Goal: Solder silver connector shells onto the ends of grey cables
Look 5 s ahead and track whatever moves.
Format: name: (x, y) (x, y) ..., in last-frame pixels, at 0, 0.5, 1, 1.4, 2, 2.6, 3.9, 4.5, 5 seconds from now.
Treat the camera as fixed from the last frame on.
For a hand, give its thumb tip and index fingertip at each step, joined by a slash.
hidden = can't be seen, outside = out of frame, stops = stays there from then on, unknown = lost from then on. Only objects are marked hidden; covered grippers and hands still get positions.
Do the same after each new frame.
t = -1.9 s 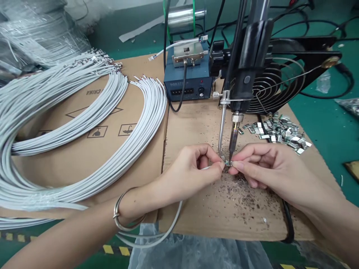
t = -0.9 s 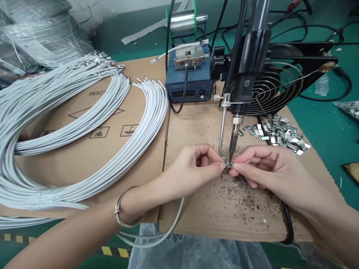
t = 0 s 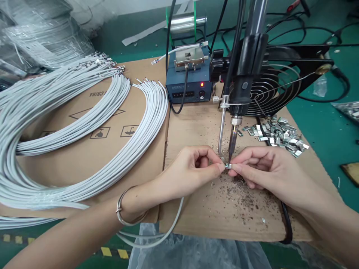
grey cable: (176, 220) (176, 219) (176, 218) (176, 221) (176, 223) (174, 223) outside outside outside
silver connector shell: (229, 166) (230, 166) (229, 167) (229, 168) (228, 168) (228, 168) (251, 213) (253, 212) (244, 206)
left hand: (228, 167)/(221, 173) (228, 168)/(221, 175) (226, 168)/(221, 173) (227, 168)/(222, 173) (226, 168)/(222, 172) (224, 167)/(222, 172) (249, 219)/(239, 221) (247, 218)/(243, 221) (239, 204)/(239, 214)
right hand: (231, 172)/(232, 171) (230, 172)/(233, 171) (228, 173)/(231, 170) (224, 176)/(231, 172) (224, 178)/(232, 173) (226, 177)/(231, 173) (238, 224)/(246, 217) (240, 216)/(246, 217) (239, 205)/(248, 211)

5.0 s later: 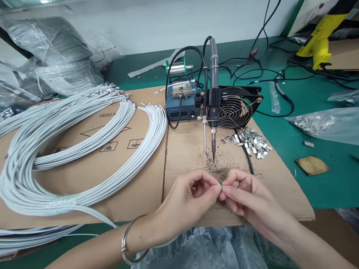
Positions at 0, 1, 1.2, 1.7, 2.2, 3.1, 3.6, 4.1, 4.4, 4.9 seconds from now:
grey cable: (167, 244) (170, 240) (173, 237) (183, 226) (187, 212) (190, 207) (191, 206) (192, 206) (192, 206) (193, 199)
silver connector shell: (223, 187) (218, 182) (220, 184) (218, 175) (214, 165) (215, 163) (216, 164) (215, 163) (215, 163) (216, 167)
left hand: (220, 187)/(222, 195) (216, 181)/(216, 188) (215, 181)/(214, 187) (213, 174)/(212, 181) (209, 164)/(210, 168) (213, 162)/(209, 167) (214, 163)/(209, 168) (213, 163)/(209, 168) (212, 164)/(209, 169) (214, 166)/(211, 170)
right hand: (220, 185)/(227, 191) (217, 180)/(221, 188) (218, 183)/(218, 187) (215, 175)/(218, 176) (212, 166)/(215, 166) (216, 164)/(216, 165) (215, 165)/(216, 164) (216, 166)/(217, 165) (216, 165)/(215, 165) (218, 172)/(216, 168)

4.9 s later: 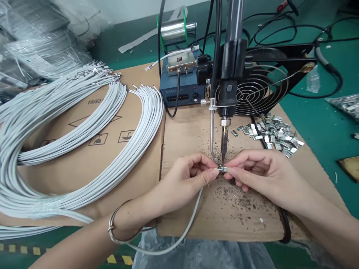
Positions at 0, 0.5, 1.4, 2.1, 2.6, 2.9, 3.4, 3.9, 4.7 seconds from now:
grey cable: (193, 215) (189, 219) (186, 237) (188, 235) (188, 234) (188, 231) (188, 225) (186, 245) outside
silver connector shell: (224, 170) (224, 171) (227, 180) (228, 175) (230, 175) (228, 174) (226, 170) (233, 192) (242, 216)
left hand: (222, 171)/(218, 175) (227, 170)/(218, 174) (230, 181)/(223, 188) (226, 177)/(223, 183) (225, 175)/(222, 183) (226, 173)/(220, 180) (226, 173)/(217, 177) (232, 200)/(227, 200) (241, 223)/(236, 224)
right hand: (228, 177)/(225, 171) (227, 177)/(225, 174) (236, 183)/(231, 186) (234, 182)/(229, 185) (230, 176)/(229, 175) (225, 174)/(229, 178) (228, 171)/(226, 174) (243, 192)/(237, 196) (256, 213)/(253, 226)

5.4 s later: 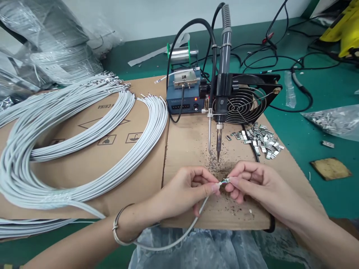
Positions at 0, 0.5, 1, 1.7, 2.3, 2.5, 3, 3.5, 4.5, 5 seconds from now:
grey cable: (194, 223) (187, 209) (186, 204) (186, 202) (186, 202) (186, 201) (187, 201) (187, 200) (183, 211) (181, 213)
silver connector shell: (227, 180) (219, 169) (218, 165) stops
left hand: (225, 186)/(218, 189) (218, 168)/(212, 174) (216, 165)/(212, 168) (217, 164)/(212, 168) (218, 164)/(212, 168) (218, 166)/(212, 167) (219, 168)/(212, 167) (220, 167)/(212, 168) (213, 169)/(217, 172) (209, 167)/(214, 168)
right hand: (226, 178)/(229, 182) (218, 168)/(224, 173) (218, 165)/(222, 170) (219, 162)/(222, 166) stops

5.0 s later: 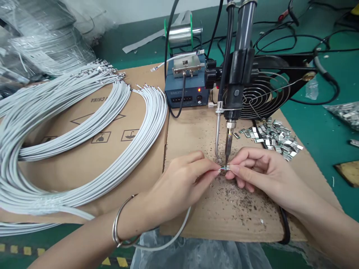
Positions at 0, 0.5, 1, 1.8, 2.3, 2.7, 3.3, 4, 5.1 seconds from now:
grey cable: (183, 226) (183, 226) (183, 228) (182, 229) (182, 228) (182, 227) (100, 247) outside outside
silver connector shell: (228, 168) (229, 169) (227, 170) (228, 168) (229, 168) (227, 168) (247, 212) outside outside
left hand: (215, 172)/(221, 172) (217, 173)/(223, 173) (215, 174)/(223, 174) (215, 174)/(222, 173) (215, 174)/(222, 173) (214, 172)/(221, 175) (238, 223)/(238, 222) outside outside
right hand: (228, 166)/(231, 172) (229, 167)/(233, 173) (227, 169)/(232, 173) (228, 167)/(231, 172) (228, 167)/(231, 171) (226, 168)/(231, 172) (245, 216)/(252, 211) outside/(249, 261) outside/(241, 268)

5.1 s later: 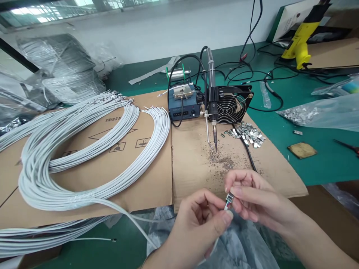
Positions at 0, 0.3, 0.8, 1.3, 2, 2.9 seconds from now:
grey cable: (213, 250) (214, 250) (148, 234) (149, 237) (150, 237) (153, 236)
silver connector shell: (230, 198) (230, 196) (230, 200) (230, 200) (233, 201) (238, 209)
left hand: (234, 213)/(224, 215) (235, 212)/(224, 215) (235, 202)/(223, 211) (235, 204)/(225, 211) (237, 211)/(226, 216) (228, 218)/(233, 216)
right hand: (227, 189)/(228, 192) (227, 186)/(227, 191) (226, 195)/(230, 201) (227, 195)/(230, 199) (231, 193)/(233, 200) (237, 205)/(243, 211)

